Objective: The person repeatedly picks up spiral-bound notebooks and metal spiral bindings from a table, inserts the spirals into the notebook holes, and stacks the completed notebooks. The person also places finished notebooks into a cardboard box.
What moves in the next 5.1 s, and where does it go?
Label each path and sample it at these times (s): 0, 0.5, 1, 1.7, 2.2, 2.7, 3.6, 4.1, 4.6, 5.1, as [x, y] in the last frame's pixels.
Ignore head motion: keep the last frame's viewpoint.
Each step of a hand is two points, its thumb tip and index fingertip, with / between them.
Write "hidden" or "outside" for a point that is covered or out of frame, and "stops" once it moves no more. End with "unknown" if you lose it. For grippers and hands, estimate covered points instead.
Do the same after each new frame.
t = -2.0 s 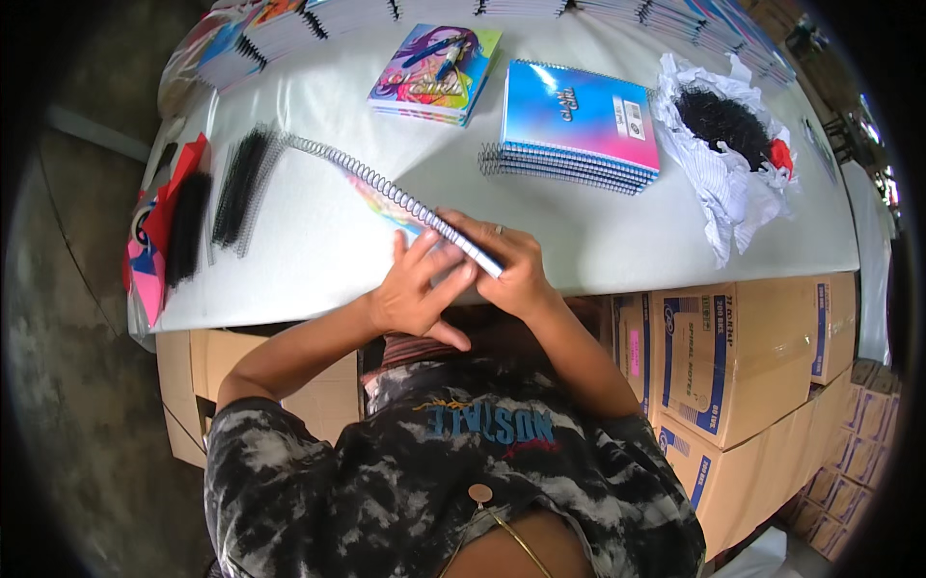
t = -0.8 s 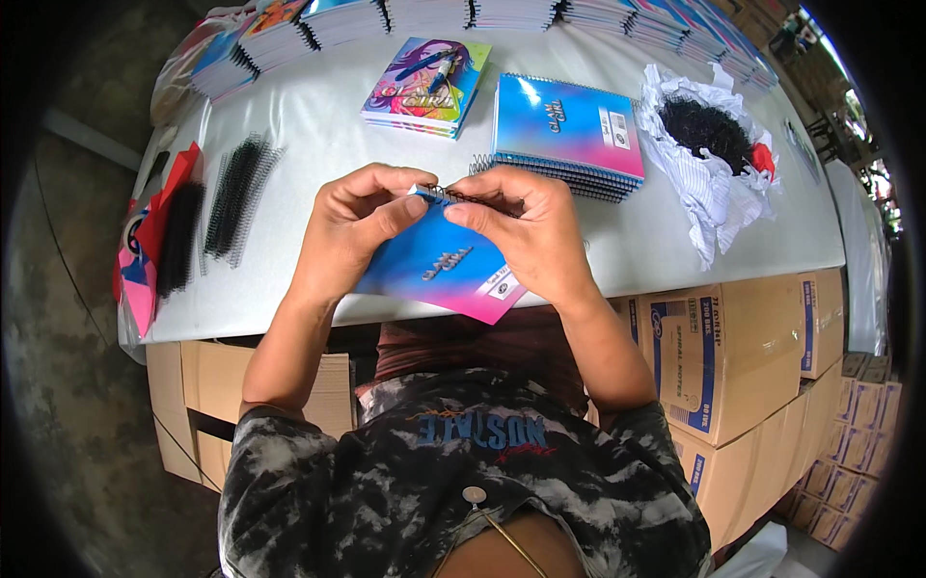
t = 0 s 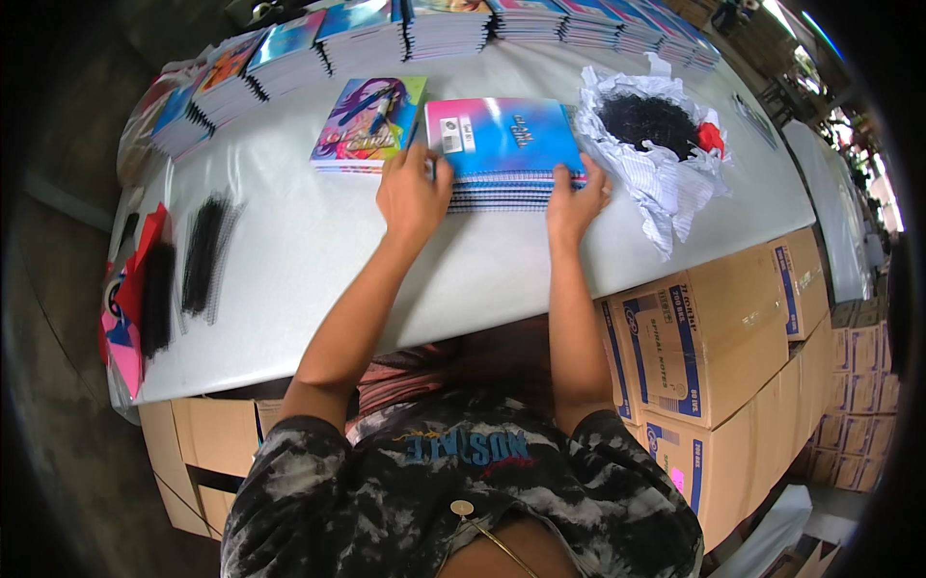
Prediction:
blue and pink Glam Girl notebook: [370, 120] [374, 124] [395, 267] [376, 259] [382, 251] [381, 256] [358, 296] [368, 307] [369, 298] [359, 303]
black spiral coil: hidden hidden hidden [214, 252] [269, 243] [259, 245] [260, 253] [280, 276] [289, 272] [302, 269]
left hand: [439, 160]/[429, 157] [357, 169]/[357, 148] [259, 239]/[289, 216] [233, 242]/[227, 242] [272, 231]/[285, 258] [291, 245]/[285, 218] [348, 295]/[256, 234] [265, 278]/[193, 263] [372, 355]/[315, 278] [369, 289]/[302, 224]
right hand: [567, 170]/[590, 156] [569, 178]/[603, 161] [504, 177]/[447, 191] [436, 248]/[428, 223] [443, 245]/[435, 224] [445, 250]/[432, 232] [423, 294]/[398, 279] [417, 302]/[398, 288] [407, 304]/[390, 280] [404, 304]/[381, 283]

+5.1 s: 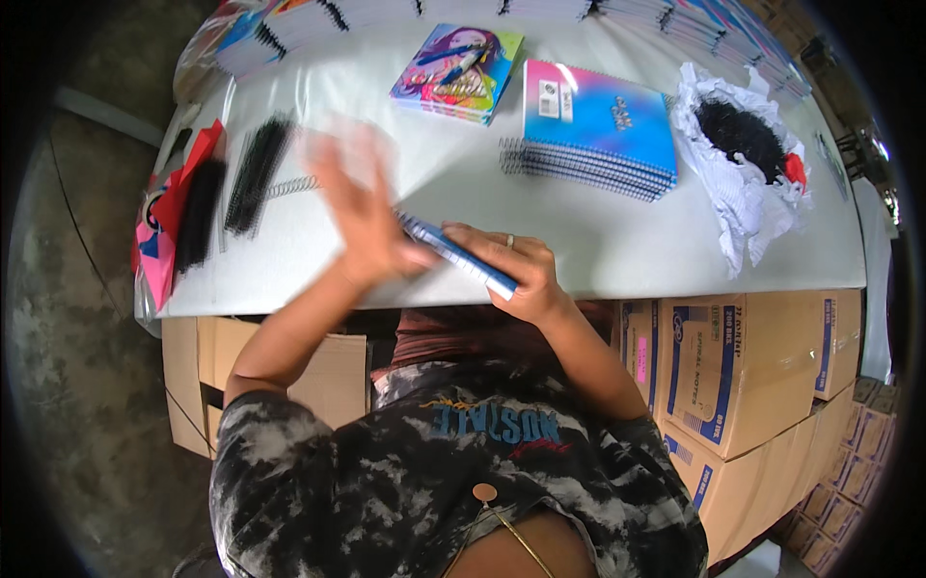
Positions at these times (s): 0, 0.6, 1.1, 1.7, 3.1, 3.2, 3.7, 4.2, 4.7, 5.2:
blue and pink Glam Girl notebook: [434, 246] [427, 243] [441, 232] [479, 281] [619, 100] [602, 101] [596, 115] [604, 109] stops
blue and pink Glam Girl notebook: [457, 69] [457, 69] [457, 69] [457, 69] [457, 69] [457, 69] [457, 69] [462, 66] [437, 7] [468, 209]
black spiral coil: [369, 199] [381, 205] [396, 198] [476, 198] [624, 43] [598, 65] [602, 75] [611, 70] stops
left hand: [440, 234]/[377, 152] [458, 278]/[385, 179] [470, 310]/[440, 202] [375, 187]/[378, 144] [573, 65]/[545, 46] [550, 87]/[526, 73] [516, 112]/[519, 110] [490, 82]/[483, 44] outside/[382, 3] [396, 214]/[389, 171]
right hand: [474, 257]/[456, 230] [453, 256]/[431, 225] [460, 250]/[448, 207] [427, 239]/[437, 157] [739, 146]/[737, 129] [674, 145]/[677, 135] [669, 150]/[672, 143] [676, 158]/[685, 150] [673, 162]/[669, 134] [536, 228]/[527, 203]

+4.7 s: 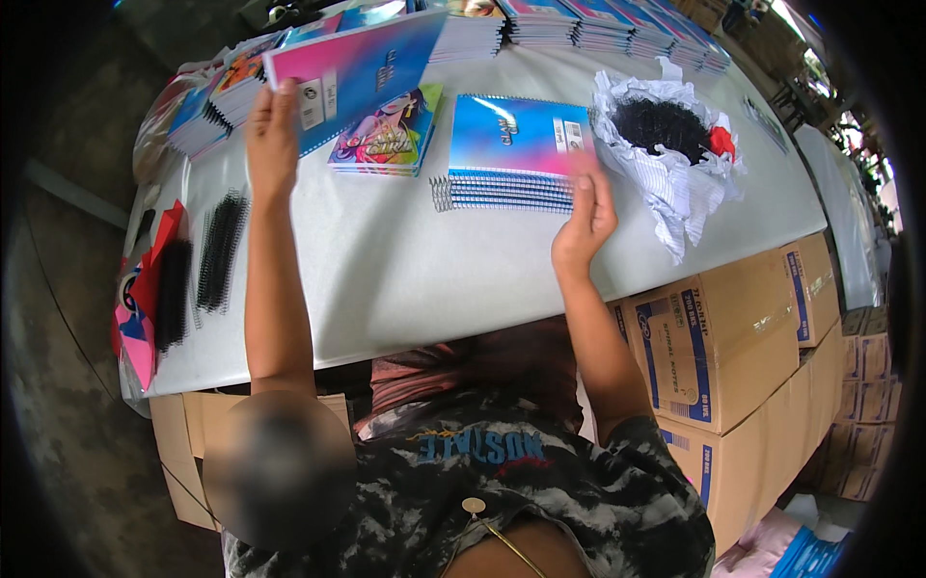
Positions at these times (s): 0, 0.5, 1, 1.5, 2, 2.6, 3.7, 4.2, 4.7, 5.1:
blue and pink Glam Girl notebook: [354, 75] [404, 260] [403, 260] [428, 242] [429, 238] [423, 244] [400, 293] [402, 298] [410, 301] [417, 294]
black spiral coil: hidden hidden [222, 253] [223, 259] [302, 241] [294, 236] [275, 261] [297, 269] [303, 253] [329, 253]
left hand: [286, 83]/[304, 83] [346, 277]/[334, 238] [242, 244]/[224, 245] [233, 237]/[222, 239] [310, 229]/[322, 240] [315, 227]/[315, 239] [346, 281]/[248, 227] [384, 352]/[327, 287] [398, 333]/[334, 266] [418, 369]/[381, 292]
right hand: [586, 172]/[581, 147] [467, 266]/[456, 245] [454, 261]/[441, 239] [488, 248]/[477, 224] [482, 244]/[476, 218] [481, 253]/[467, 230] [454, 298]/[434, 282] [439, 308]/[424, 283] [433, 312]/[421, 282] [447, 297]/[429, 271]

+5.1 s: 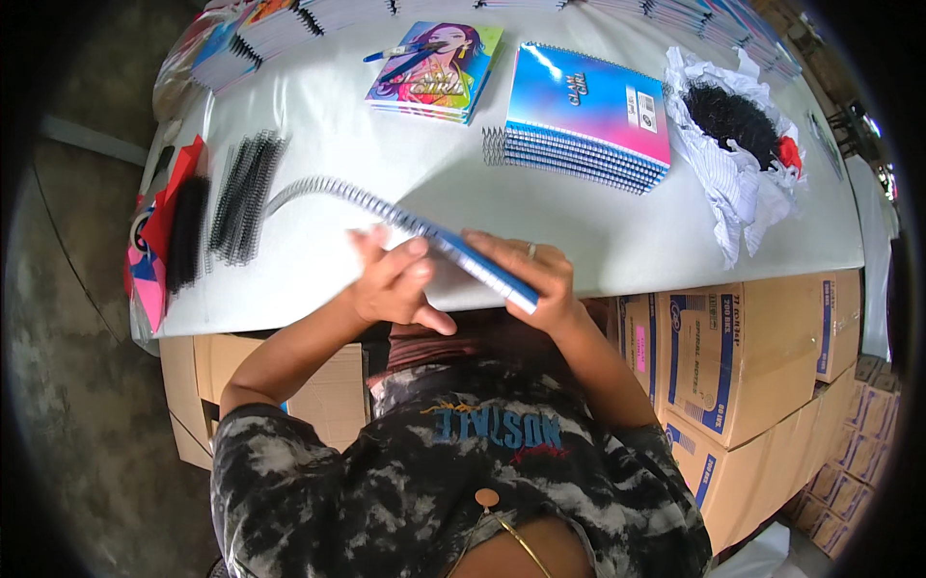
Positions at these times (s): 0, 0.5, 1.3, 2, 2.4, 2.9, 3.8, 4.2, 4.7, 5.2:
blue and pink Glam Girl notebook: [460, 257] [440, 250] [430, 236] [444, 285] [454, 248] [511, 242] [589, 107] [587, 99] stops
blue and pink Glam Girl notebook: [435, 68] [435, 68] [435, 68] [435, 68] [435, 68] [435, 68] [443, 62] [416, 30] [467, 204] [471, 194]
black spiral coil: [362, 199] [377, 207] [390, 211] [463, 210] [501, 200] [565, 207] [577, 148] [576, 135] stops
left hand: [448, 335]/[419, 253] [463, 301]/[385, 200] [490, 340]/[472, 277] [362, 221]/[372, 198] [406, 192]/[409, 169] [469, 174]/[469, 149] [456, 93]/[449, 67] [354, 36]/[367, 33] [372, 205]/[375, 158] [280, 176]/[267, 169]
right hand: [492, 263]/[477, 233] [463, 268]/[453, 239] [458, 272]/[449, 231] [414, 208]/[409, 213] [438, 205]/[448, 184] [500, 192]/[514, 167] [661, 165]/[694, 159] [579, 159]/[566, 129] [531, 186]/[524, 149] [520, 202]/[511, 179]

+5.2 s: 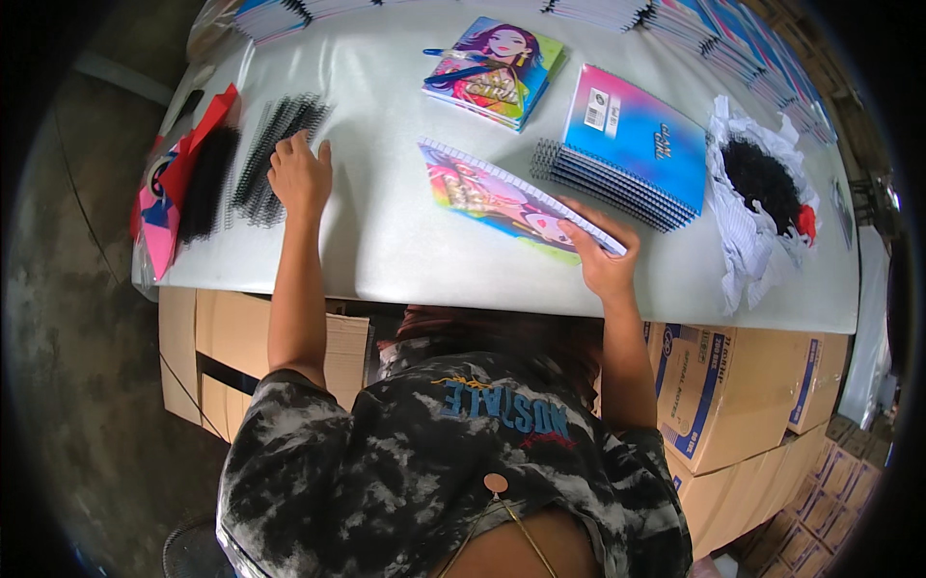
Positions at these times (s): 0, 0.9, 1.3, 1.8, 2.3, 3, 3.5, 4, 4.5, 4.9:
blue and pink Glam Girl notebook: [514, 204] [535, 186] [541, 182] [538, 182] [534, 188] [529, 197] [502, 216] [497, 220] [464, 245] [533, 192]
black spiral coil: hidden [305, 162] [255, 150] [406, 139] [381, 163] [396, 134] [381, 139] [372, 140] [340, 171] [399, 110]
left hand: [318, 145]/[306, 134] [322, 145]/[305, 144] [284, 129]/[268, 135] [436, 123]/[435, 150] [435, 99]/[408, 138] [447, 132]/[452, 106] [444, 214]/[368, 95] [450, 230]/[413, 131] [493, 81]/[473, 26] [451, 133]/[451, 119]
right hand: [562, 225]/[559, 202] [587, 213]/[589, 188] [588, 211]/[592, 188] [586, 213]/[589, 187] [584, 220]/[582, 194] [578, 227]/[575, 204] [554, 244]/[545, 220] [543, 244]/[537, 223] [476, 282]/[461, 262] [584, 218]/[586, 192]

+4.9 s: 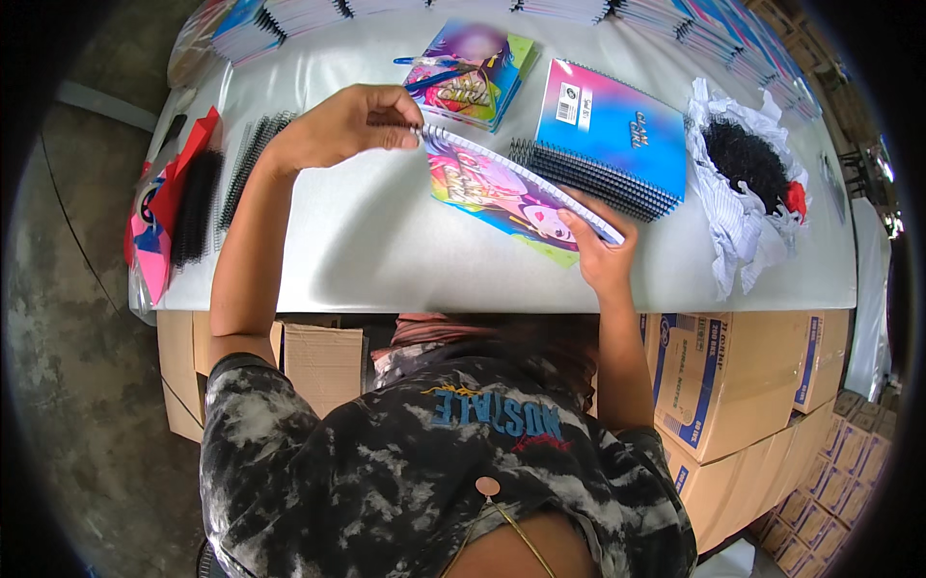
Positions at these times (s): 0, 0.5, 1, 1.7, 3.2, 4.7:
blue and pink Glam Girl notebook: [511, 192] [503, 194] [489, 227] [449, 247] [447, 222] [449, 261]
black spiral coil: [369, 123] [362, 122] [377, 146] [345, 191] [396, 179] [496, 209]
left hand: [420, 141]/[421, 127] [409, 125]/[404, 121] [438, 258]/[429, 190] [364, 220]/[276, 161] [466, 334]/[473, 257] [418, 195]/[423, 183]
right hand: [563, 214]/[563, 188] [555, 212]/[552, 187] [534, 242]/[521, 223] [488, 258]/[470, 242] [475, 241]/[463, 211] [443, 215]/[458, 197]

